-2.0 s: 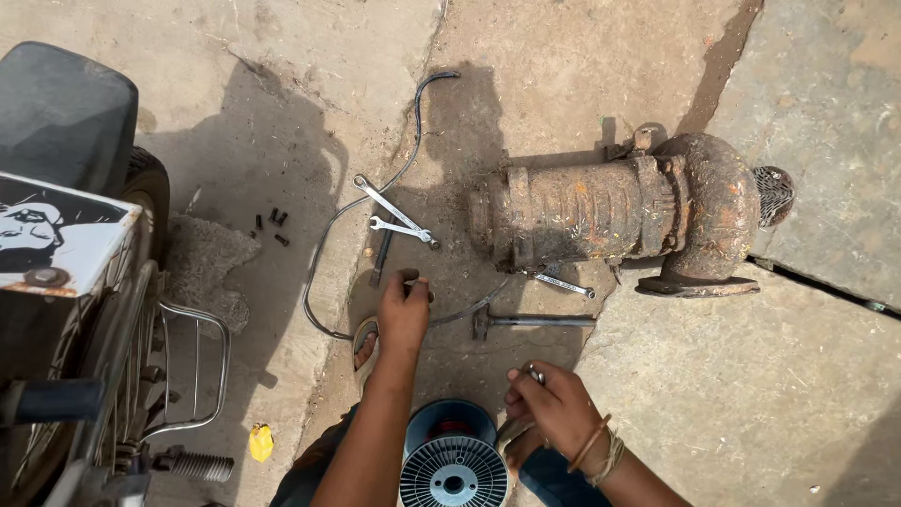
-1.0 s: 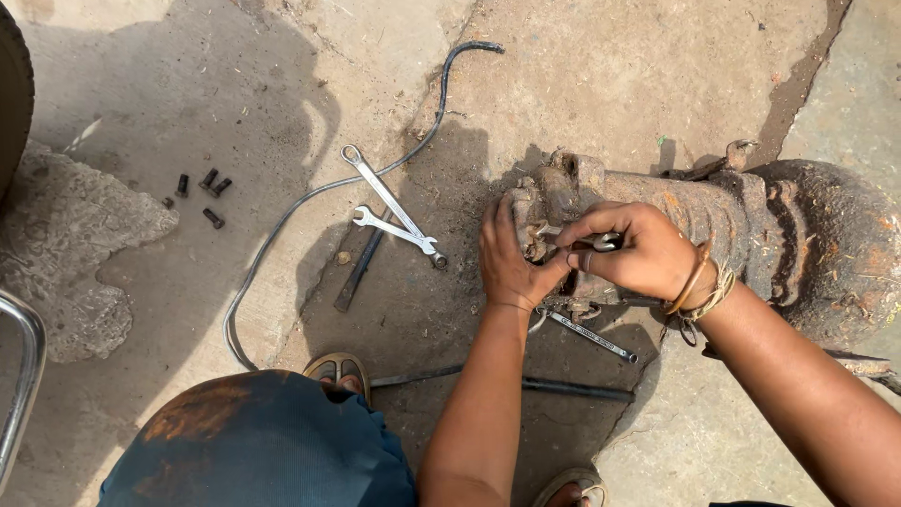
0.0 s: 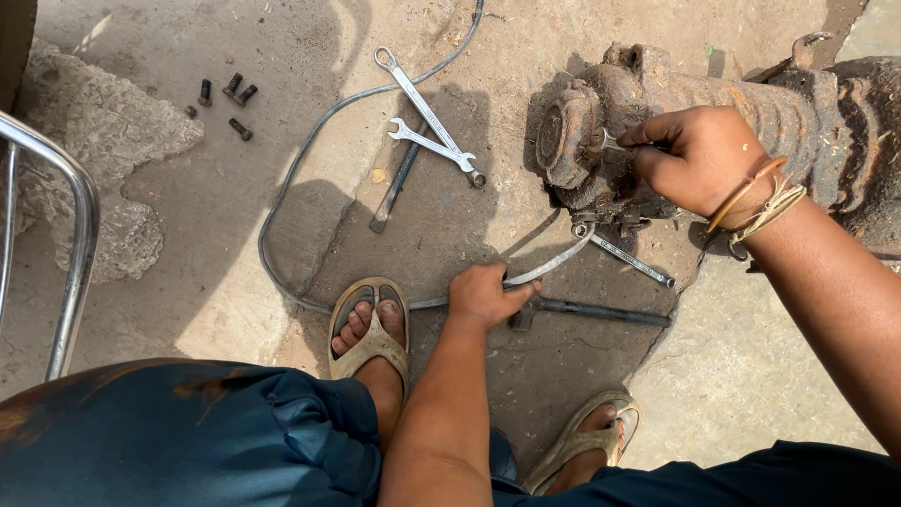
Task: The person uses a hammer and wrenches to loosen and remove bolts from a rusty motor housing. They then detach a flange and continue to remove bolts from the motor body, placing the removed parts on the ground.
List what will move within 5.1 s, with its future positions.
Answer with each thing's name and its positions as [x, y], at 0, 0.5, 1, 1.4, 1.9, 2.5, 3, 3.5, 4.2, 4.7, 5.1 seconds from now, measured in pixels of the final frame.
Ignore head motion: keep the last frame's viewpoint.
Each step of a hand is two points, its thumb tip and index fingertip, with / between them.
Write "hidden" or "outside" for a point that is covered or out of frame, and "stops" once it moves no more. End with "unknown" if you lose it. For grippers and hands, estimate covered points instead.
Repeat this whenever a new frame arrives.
small open-ended wrench: [615, 142] [615, 151] [606, 160] [612, 155] [612, 202] [604, 210] [586, 171] [541, 238] [586, 185] [588, 195] [582, 188]
metal-handled hammer: [570, 308] [570, 308] [570, 308] [570, 308] [570, 308] [605, 330] [693, 341] [715, 350] [582, 330] [574, 329] [569, 333]
grey power cable: [289, 176] [295, 188] [255, 154] stops
left hand: [535, 290]/[505, 283] [467, 250]/[457, 239] [514, 228]/[498, 193] [607, 154]/[608, 170] [604, 171]/[590, 183] [601, 179]/[588, 194] [611, 173]/[590, 184] [562, 229]/[542, 224] [591, 191]/[580, 194] [603, 181]/[580, 200] [596, 181]/[578, 194]
right hand: [643, 159]/[629, 138] [637, 161]/[626, 145] [622, 190]/[612, 165] [612, 186]/[614, 168] [632, 234]/[632, 230] [594, 351]/[605, 335] [656, 282]/[655, 310] [662, 320]/[677, 336] [566, 334]/[572, 335] [556, 331]/[567, 325] [552, 330]/[566, 325]

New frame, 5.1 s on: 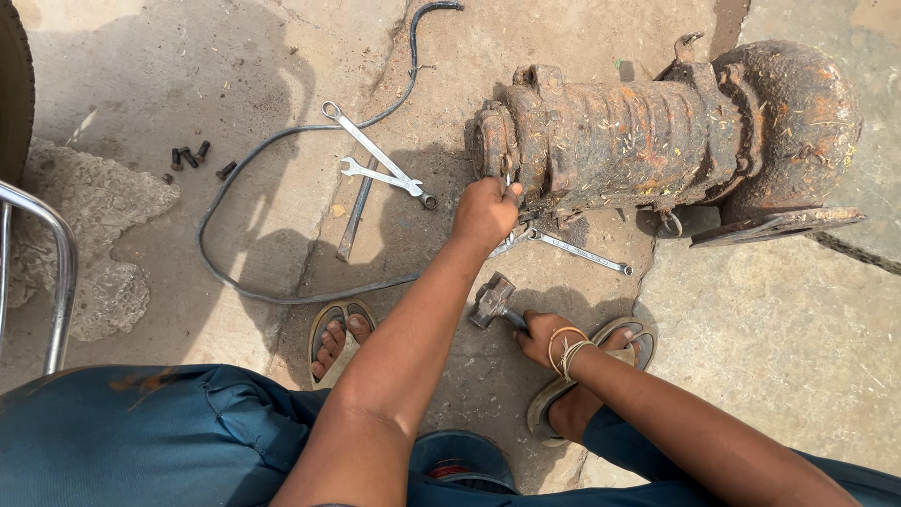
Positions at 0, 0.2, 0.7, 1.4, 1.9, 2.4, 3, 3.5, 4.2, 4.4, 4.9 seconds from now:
small open-ended wrench: [508, 194] [512, 186] [504, 202] [505, 185] [585, 131] [498, 167] [502, 186] [503, 187] [505, 177] stops
metal-handled hammer: [532, 332] [534, 328] [545, 339] [550, 313] stops
left hand: [517, 186]/[507, 200] [522, 182]/[509, 200] [514, 180]/[515, 193] [536, 218]/[502, 200] [623, 145]/[588, 130] [508, 168]/[500, 176] [510, 193]/[509, 197] [505, 191]/[507, 201] [510, 177]/[508, 194] [515, 176]/[510, 194] [540, 206]/[508, 194]
right hand: [518, 333]/[531, 327] [515, 332]/[529, 326] [515, 313]/[526, 298] [545, 126]/[545, 95] [548, 122]/[545, 91] [552, 134]/[552, 101] [548, 136]/[547, 103] stops

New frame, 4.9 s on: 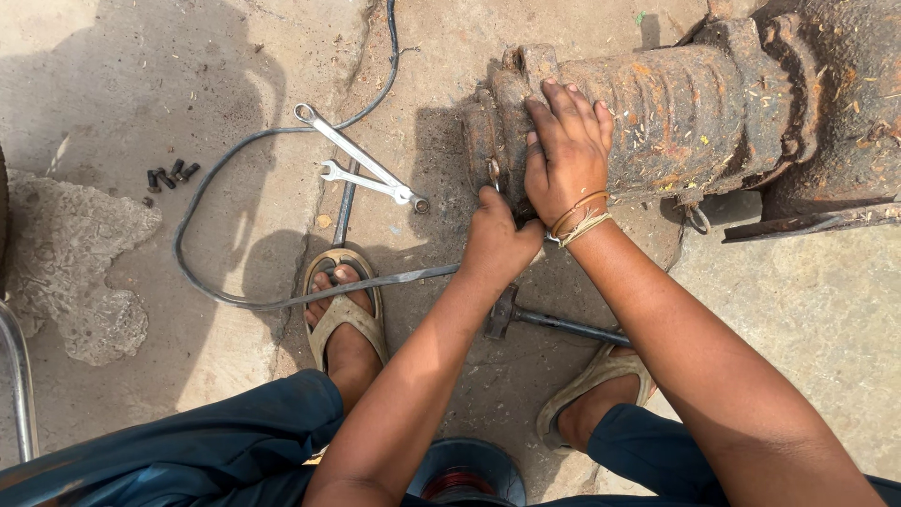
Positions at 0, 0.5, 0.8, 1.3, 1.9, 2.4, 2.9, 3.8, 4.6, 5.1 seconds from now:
small open-ended wrench: [497, 184] [494, 186] [493, 187] [494, 183] [512, 215] [496, 219] [482, 212] [511, 103] [513, 144] [493, 149]
metal-handled hammer: [558, 323] [558, 323] [558, 323] [558, 323] [570, 332] [574, 338] [570, 327] stops
left hand: [538, 218]/[502, 205] [522, 224]/[496, 209] [521, 225]/[497, 212] [534, 217]/[498, 200] [509, 217]/[508, 211] [491, 235]/[497, 233] [491, 191]/[498, 203] [467, 135]/[470, 126] [493, 150]/[507, 130] [498, 149]/[505, 123]
right hand: [537, 141]/[532, 105] [542, 142]/[535, 106] [542, 143]/[536, 107] [540, 141]/[536, 102] [574, 360]/[570, 321] [562, 348]/[563, 336] [484, 248]/[488, 220] [503, 82]/[515, 71] [498, 146]/[512, 140] [513, 160]/[495, 137]

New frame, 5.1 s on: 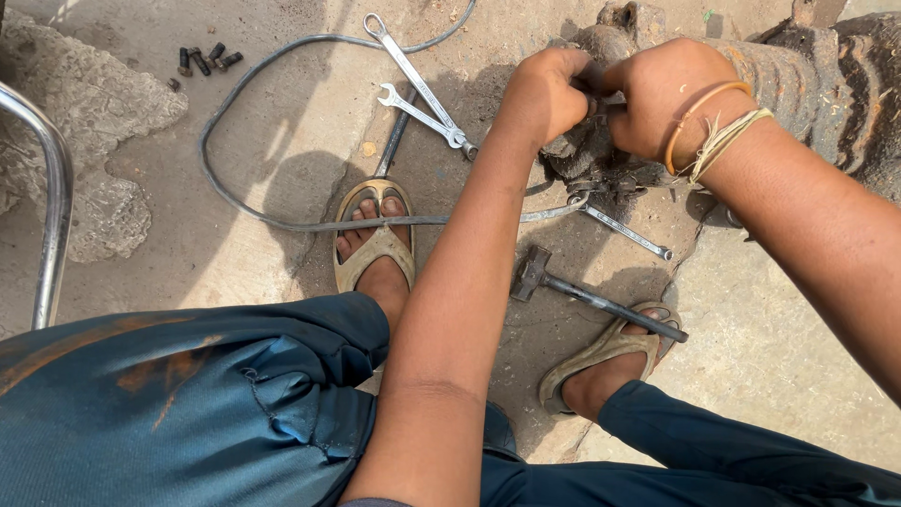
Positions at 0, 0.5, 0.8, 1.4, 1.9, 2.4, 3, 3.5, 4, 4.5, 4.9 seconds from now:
small open-ended wrench: [597, 99] [598, 106] [599, 111] [581, 112] [594, 126] [593, 116] [600, 153] [484, 194] [449, 219] [449, 219] hidden
dark steel chisel: [396, 135] [396, 135] [396, 135] [396, 135] [396, 135] [396, 135] [396, 135] [396, 135] [389, 136] [346, 77] [624, 5]
left hand: [583, 103]/[598, 77] [559, 101]/[547, 77] [564, 99]/[549, 76] [564, 112]/[550, 76] [583, 128]/[579, 149] [603, 119]/[590, 139] [591, 111]/[600, 140] [502, 158]/[491, 175] [389, 153]/[380, 138] [365, 71]/[333, 62] [640, 23]/outside
right hand: [619, 114]/[598, 87] [608, 80]/[621, 77] [620, 114]/[605, 102] [587, 158]/[586, 121] [595, 151]/[596, 133] [589, 151]/[607, 123] [595, 310]/[600, 275] [579, 307]/[582, 295] [574, 280]/[582, 272] [564, 302]/[570, 295] [564, 298]/[571, 291]

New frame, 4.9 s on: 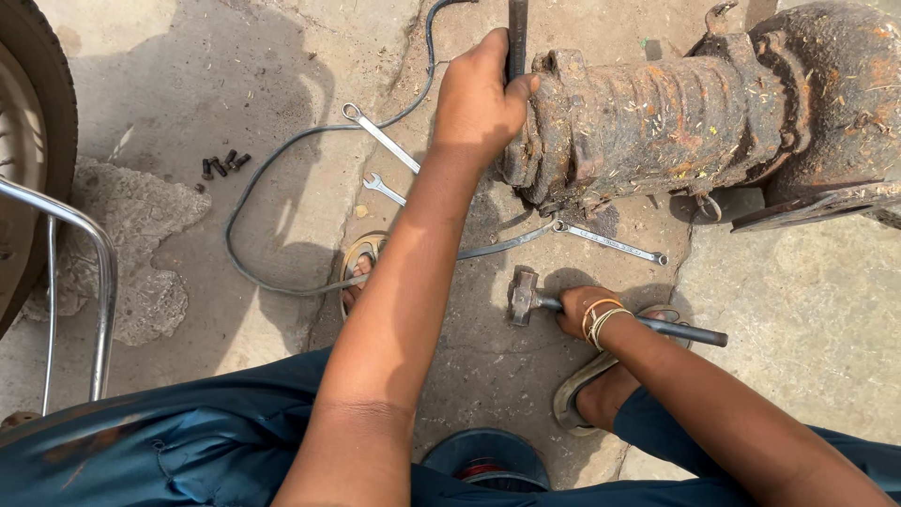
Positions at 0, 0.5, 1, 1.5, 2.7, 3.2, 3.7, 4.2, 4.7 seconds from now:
metal-handled hammer: [594, 313] [585, 311] [586, 309] [592, 317] [737, 250] [727, 256] [731, 247] [732, 249] [716, 254]
dark steel chisel: [517, 63] [533, 78] [529, 83] [541, 64] [527, 76] [536, 71] [530, 76] [530, 75] [534, 69]
left hand: [533, 74]/[508, 61] [544, 86]/[527, 54] [539, 87]/[528, 60] [548, 81]/[530, 34] [536, 95]/[531, 79] [545, 91]/[534, 72] [544, 90]/[535, 77] [538, 91]/[530, 72] [537, 97]/[532, 73]
right hand: [560, 317]/[568, 310] [558, 316]/[565, 310] [558, 314]/[565, 307] [556, 306]/[559, 290] [658, 223]/[687, 251] [647, 223]/[673, 251] [651, 209]/[679, 237] [650, 211]/[679, 241] [635, 205]/[655, 235]

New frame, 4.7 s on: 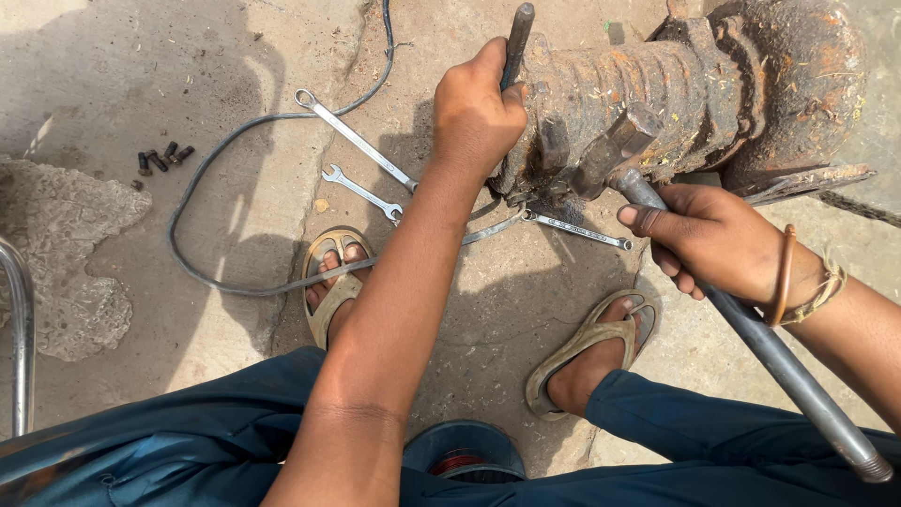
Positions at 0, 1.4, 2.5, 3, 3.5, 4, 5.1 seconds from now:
metal-handled hammer: [704, 265] [744, 221] [713, 188] [741, 213] [854, 164] [702, 266] [550, 313]
dark steel chisel: [511, 65] [513, 66] [504, 66] [508, 69] [518, 76] [505, 101] [460, 317]
left hand: [515, 93]/[509, 67] [519, 85]/[507, 61] [519, 89]/[506, 69] [513, 89]/[501, 60] [520, 95]/[514, 61] [514, 127]/[507, 112] [414, 243]/[404, 233]
right hand: [620, 212]/[640, 240] [658, 171]/[687, 201] [616, 139]/[652, 172] [662, 186]/[686, 212] [632, 36]/[665, 67] [632, 239]/[665, 268] [539, 292]/[536, 276]

